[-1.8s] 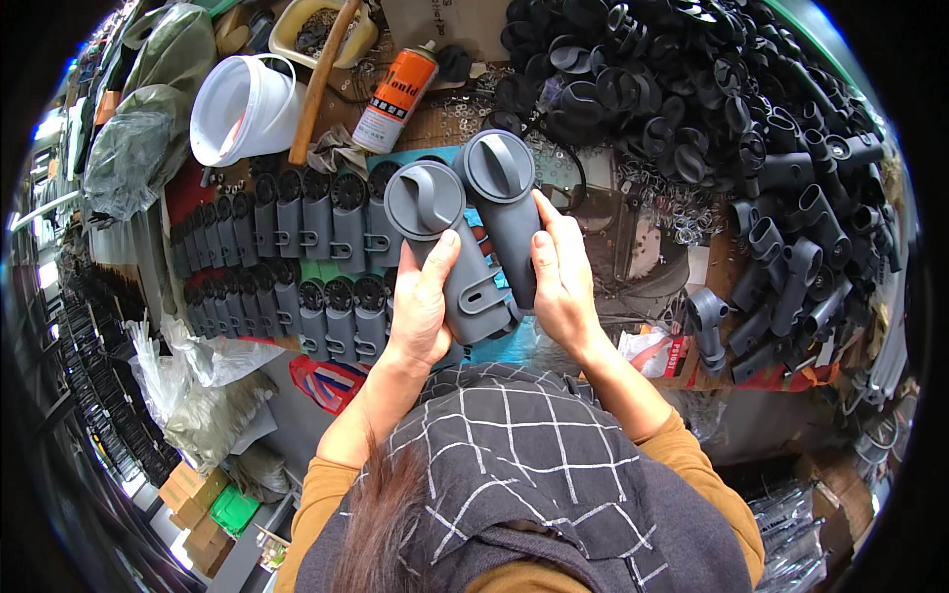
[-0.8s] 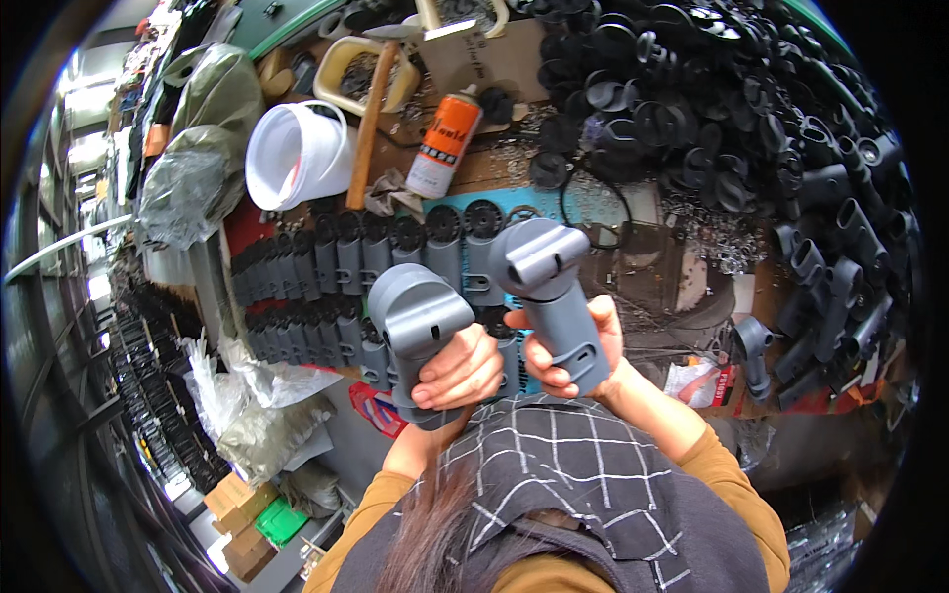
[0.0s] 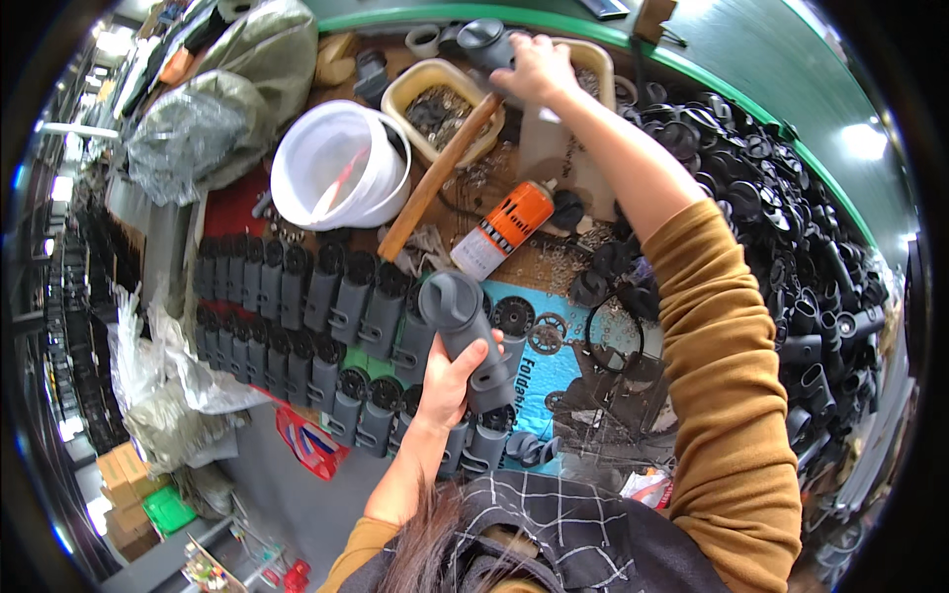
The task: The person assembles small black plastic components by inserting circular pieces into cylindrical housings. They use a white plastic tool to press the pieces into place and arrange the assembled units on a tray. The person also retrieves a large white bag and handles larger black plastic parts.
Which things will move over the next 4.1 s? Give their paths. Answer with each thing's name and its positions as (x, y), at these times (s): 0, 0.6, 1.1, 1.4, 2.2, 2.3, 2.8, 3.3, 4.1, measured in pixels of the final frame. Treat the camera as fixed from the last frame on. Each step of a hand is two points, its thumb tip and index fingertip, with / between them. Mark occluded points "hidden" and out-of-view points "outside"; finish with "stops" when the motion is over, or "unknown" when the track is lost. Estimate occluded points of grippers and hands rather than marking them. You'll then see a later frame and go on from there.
gray plastic joint housing with cap: (467, 335) (599, 470) (589, 474) (593, 497) (608, 564) (621, 558) (630, 524) (629, 526) (668, 493)
gray plastic joint housing with cap: (491, 50) hidden hidden hidden hidden hidden hidden hidden (533, 79)
dark gray plastic joint housing: (703, 471) (703, 471) (703, 471) (703, 471) (703, 471) (703, 471) (703, 471) (703, 471) (716, 454)
left hand: (483, 342)/(477, 320) (545, 461)/(556, 432) (586, 450)/(592, 420) (592, 488)/(609, 440) (587, 563)/(627, 534) (610, 561)/(632, 520) (622, 476)/(633, 480) (638, 462)/(639, 476) (652, 454)/(651, 442)
right hand: (493, 74)/(515, 38) (619, 448)/(628, 429) (602, 453)/(610, 435) (614, 475)/(613, 459) (625, 552)/(620, 540) (617, 562)/(631, 531) (596, 538)/(630, 503) (630, 517)/(643, 506) (700, 471)/(721, 461)

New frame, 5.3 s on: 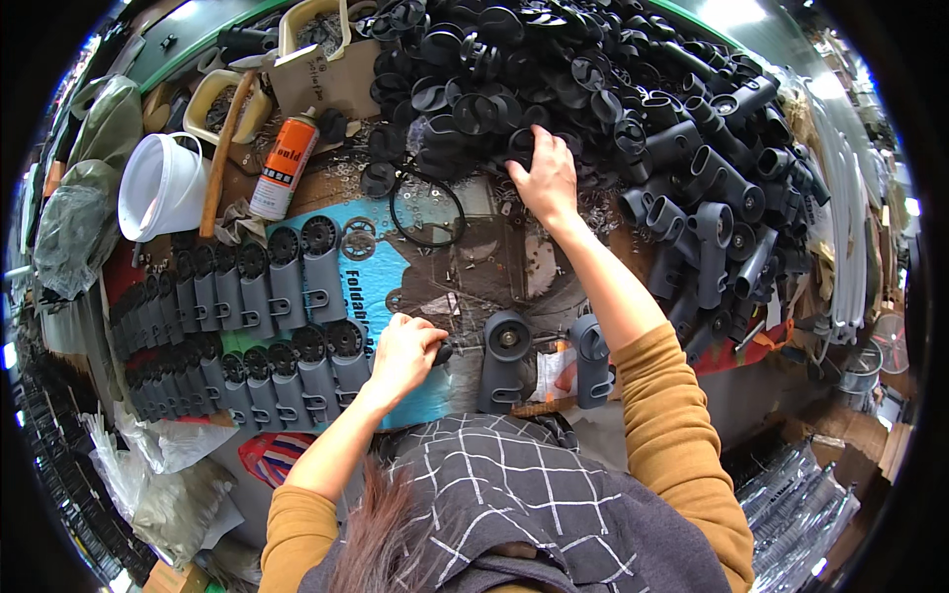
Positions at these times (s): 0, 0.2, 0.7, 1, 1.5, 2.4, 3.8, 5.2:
dark gray plastic joint housing: (503, 360) (503, 360) (503, 360) (499, 363) (499, 362) (521, 381) (523, 351) (534, 361)
round black plastic cap: (523, 145) (535, 240) (500, 364) (502, 328) (503, 331) (506, 357) hidden (548, 326)
left hand: (437, 346)/(442, 335) (461, 314)/(459, 293) (498, 364)/(502, 340) (495, 333)/(491, 304) (494, 335)/(492, 304) (507, 408)/(512, 331) (504, 343)/(519, 286) (552, 372)/(535, 298)
right hand: (506, 163)/(539, 126) (560, 236)/(516, 218) (517, 355)/(508, 359) (521, 339)/(534, 334) (512, 342)/(524, 321) (548, 354)/(546, 351) (504, 415)/(533, 355) (538, 398)/(545, 383)

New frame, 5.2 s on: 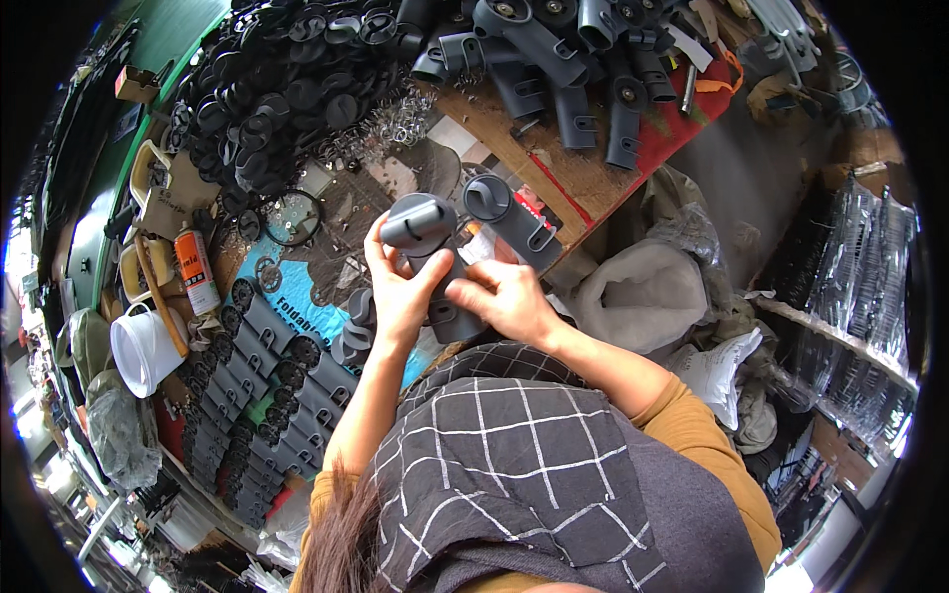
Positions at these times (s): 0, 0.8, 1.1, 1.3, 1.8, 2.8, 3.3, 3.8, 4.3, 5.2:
gray plastic joint housing with cap: (510, 219) (620, 293) (628, 293) hidden hidden hidden hidden hidden hidden hidden
dark gray plastic joint housing: (433, 261) (621, 315) (637, 295) hidden hidden hidden hidden hidden hidden hidden
dark gray housing with metal insert: (624, 122) (624, 122) (624, 122) (624, 122) (447, 236) (445, 263) stops
round black plastic cap: (417, 222) (653, 303) hidden hidden hidden hidden hidden hidden hidden hidden
round black plastic cap: hidden hidden hidden hidden hidden (410, 209) (398, 304) (368, 315) stops
round black plastic cap: hidden hidden hidden hidden hidden hidden (332, 114) (403, 226) (389, 289) (375, 298)
round black plastic cap: hidden hidden hidden hidden hidden hidden hidden hidden (355, 80) (368, 165)
left hand: (449, 259)/(388, 210) (508, 261)/(501, 230) (495, 268)/(490, 249) (481, 272)/(477, 253) (419, 213)/(413, 204) (381, 230)/(378, 217) (366, 267)/(366, 255) (393, 242)/(389, 220) (408, 307)/(397, 279) (360, 205)/(351, 196)
right hand: (461, 291)/(470, 272) (631, 307)/(615, 302) (646, 277)/(650, 282) (611, 164)/(638, 155) (458, 248)/(466, 199) (402, 169)/(405, 177) (353, 109)/(346, 106) (415, 217)/(420, 209) (355, 83)/(365, 64) (379, 152)/(381, 148)

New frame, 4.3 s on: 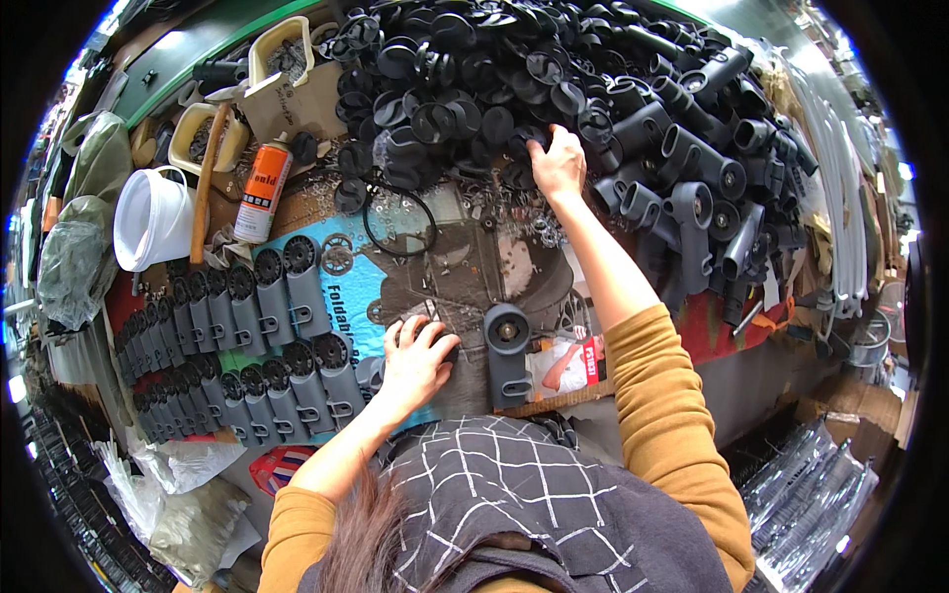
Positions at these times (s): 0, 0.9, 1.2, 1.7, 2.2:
round black plastic cap: (442, 344) (427, 344) (422, 345) (422, 345) hidden
round black plastic cap: (534, 141) (512, 242) (509, 333) (503, 323) (505, 323)
left hand: (446, 367)/(455, 340) (484, 272)/(476, 253) (496, 329)/(489, 317) (492, 330)/(484, 301) (497, 343)/(490, 294)
right hand: (533, 144)/(551, 134) (532, 241)/(532, 236) (523, 329)/(531, 334) (515, 329)/(519, 313) (522, 326)/(521, 312)

